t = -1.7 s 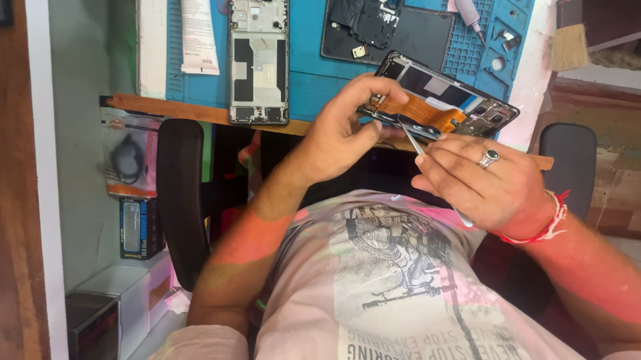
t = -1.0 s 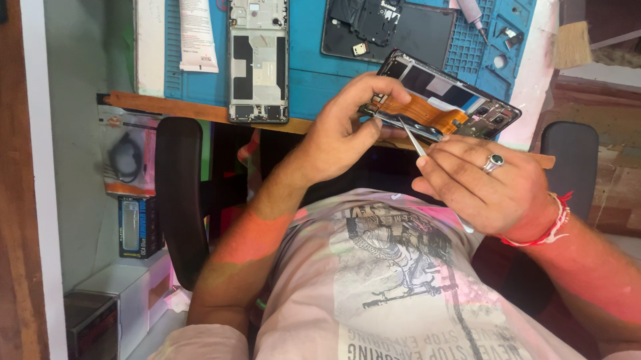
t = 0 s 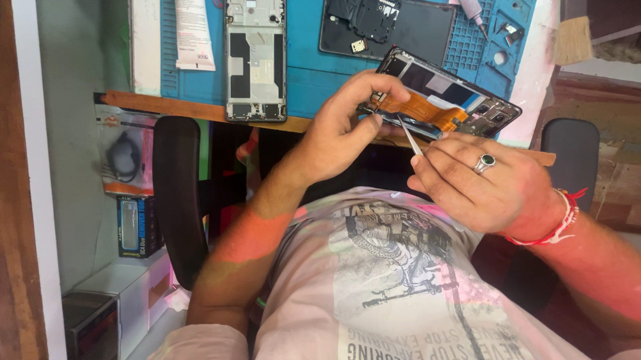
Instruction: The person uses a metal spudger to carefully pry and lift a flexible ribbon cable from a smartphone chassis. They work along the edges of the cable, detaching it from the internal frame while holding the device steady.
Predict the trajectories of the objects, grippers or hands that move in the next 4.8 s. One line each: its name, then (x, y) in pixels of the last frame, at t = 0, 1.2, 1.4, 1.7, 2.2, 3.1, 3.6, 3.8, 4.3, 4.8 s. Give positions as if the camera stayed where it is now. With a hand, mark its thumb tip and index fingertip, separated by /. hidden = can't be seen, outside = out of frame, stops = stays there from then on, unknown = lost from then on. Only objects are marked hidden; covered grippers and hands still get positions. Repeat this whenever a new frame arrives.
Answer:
opened smartphone chassis with circuit board: (443, 97) (442, 104) (442, 104) (442, 103) (439, 103) (437, 109) (437, 109) (438, 105) stops
metal tweezers: (429, 168) (415, 169) (417, 169) (419, 168) (418, 169) (421, 171) (441, 176) (443, 194) (424, 173) (432, 174)
left hand: (376, 121)/(401, 91) (379, 115)/(390, 101) (380, 116)/(391, 103) (368, 113)/(387, 110) (381, 119)/(387, 106) (381, 121)/(383, 107) (382, 122)/(383, 106) (382, 120)/(384, 104) (380, 120)/(383, 111) (377, 119)/(380, 110)
right hand: (412, 173)/(425, 159) (411, 182)/(416, 168) (415, 178)/(418, 166) (417, 179)/(421, 167) (419, 179)/(419, 166) (427, 182)/(421, 166) (444, 189)/(447, 177) (440, 202)/(445, 187) (416, 172)/(419, 154) (428, 168)/(429, 153)

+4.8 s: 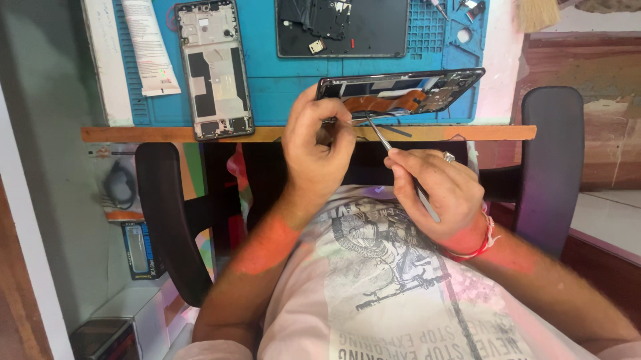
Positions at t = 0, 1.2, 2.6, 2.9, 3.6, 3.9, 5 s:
opened smartphone chassis with circuit board: (399, 94) (394, 93) (409, 119) (382, 133) (380, 126) stops
metal tweezers: (403, 170) (428, 165) (505, 94) (473, 87) (490, 188) (479, 178) (467, 175)
orange ribbon cable: (383, 103) (376, 103) (403, 139) (392, 156) stops
left hand: (344, 120)/(342, 112) (339, 120)/(337, 112) (376, 133)/(343, 73) (413, 134)/(367, 69) (409, 132)/(342, 68) (408, 132)/(340, 70) (406, 131)/(345, 71)
right hand: (399, 163)/(395, 149) (422, 161)/(420, 145) (463, 91)/(451, 64) (455, 88)/(447, 43) (462, 167)/(465, 140) (456, 156)/(459, 135) (447, 153)/(448, 138)

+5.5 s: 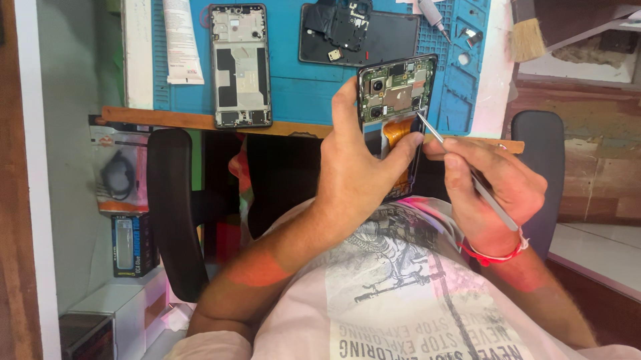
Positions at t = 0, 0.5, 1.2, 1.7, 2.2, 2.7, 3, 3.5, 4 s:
metal tweezers: (467, 172) (469, 174) (479, 169) (480, 167) (478, 169) (490, 198) (470, 206) (459, 204) (459, 199)
right hand: (451, 153)/(447, 143) (448, 152)/(447, 142) (458, 150)/(454, 141) (459, 151)/(456, 143) (462, 152)/(456, 148) (475, 170)/(467, 160) (442, 178)/(448, 169) (432, 171)/(436, 158) (434, 170)/(438, 157)

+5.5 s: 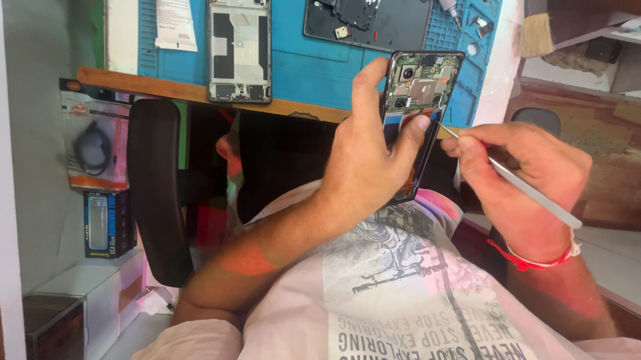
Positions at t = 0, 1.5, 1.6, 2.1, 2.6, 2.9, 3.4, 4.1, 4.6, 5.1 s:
opened smartphone chassis with circuit board: (415, 122) (415, 123) (416, 124) (421, 125) (425, 108) (446, 108) (450, 111) (431, 111) (439, 114) (432, 118)
metal tweezers: (511, 177) (493, 193) (494, 192) (503, 185) (473, 149) (473, 152) (470, 153) (474, 139) (460, 151) (437, 162)
orange ribbon cable: (410, 174) (411, 174) (412, 175) hidden hidden hidden hidden (428, 139) (425, 141) (422, 142)
left hand: (421, 118)/(383, 58) (420, 118)/(379, 63) (421, 120)/(382, 63) (423, 122)/(387, 68) (422, 120)/(384, 66) (434, 140)/(424, 94) (431, 148)/(423, 102) (410, 122)/(391, 70) (421, 146)/(419, 105) (414, 147)/(409, 109)
right hand: (461, 137)/(467, 130) (459, 151)/(463, 143) (458, 149)/(462, 140) (465, 139)/(470, 136) (440, 132)/(450, 106) (445, 123)/(453, 115) (457, 117)/(462, 120) (452, 118)/(457, 102) (437, 120)/(450, 120) (415, 153)/(423, 133)

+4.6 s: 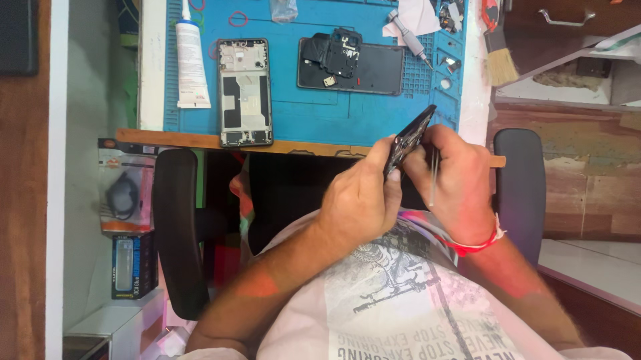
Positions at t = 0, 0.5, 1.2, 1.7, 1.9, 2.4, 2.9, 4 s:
opened smartphone chassis with circuit board: (409, 142) (403, 147) (387, 136) (387, 151) (377, 154) (376, 152) (379, 137) (363, 128)
metal tweezers: (435, 172) (417, 183) (423, 168) (438, 155) (470, 169) (455, 189) (453, 178) (434, 117)
orange ribbon cable: (399, 166) (398, 168) (390, 158) (390, 171) (386, 169) (385, 166) (388, 152) (369, 143)
left hand: (395, 171)/(386, 137) (388, 172)/(375, 142) (373, 153)/(349, 114) (372, 149)/(355, 107) (354, 137)/(344, 99) (353, 132)/(349, 101) (344, 116)/(371, 100) (335, 99)/(391, 109)
right hand: (410, 147)/(422, 146) (397, 177)/(402, 159) (397, 178)/(407, 156) (410, 138)/(413, 144) (421, 151)/(407, 151) (413, 188)/(392, 175) (414, 172)/(403, 153) (405, 129)/(397, 107)

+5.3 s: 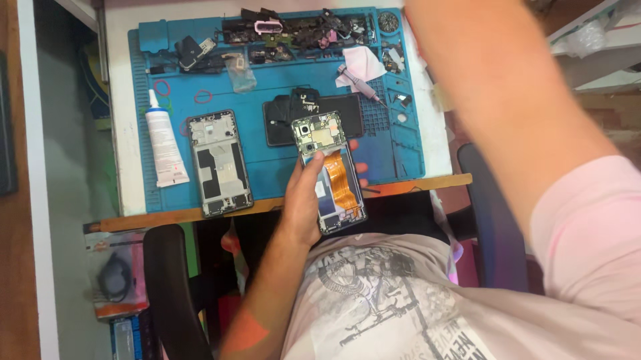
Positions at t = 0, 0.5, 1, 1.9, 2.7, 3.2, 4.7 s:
opened smartphone chassis with circuit board: (330, 172) (325, 171) (336, 168) (315, 163) (313, 144) (332, 145) (348, 147)
metal tweezers: hidden hidden hidden (368, 190) (381, 184) (408, 145) (411, 136)
orange ribbon cable: (340, 185) (336, 182) (343, 181) (328, 192) (341, 200) (347, 211) (346, 215)
left hand: (317, 153)/(337, 138) (316, 149)/(333, 134) (310, 144)/(352, 138) (290, 144)/(327, 132) (336, 174)/(320, 134) (349, 187)/(335, 139) (352, 192)/(342, 138)

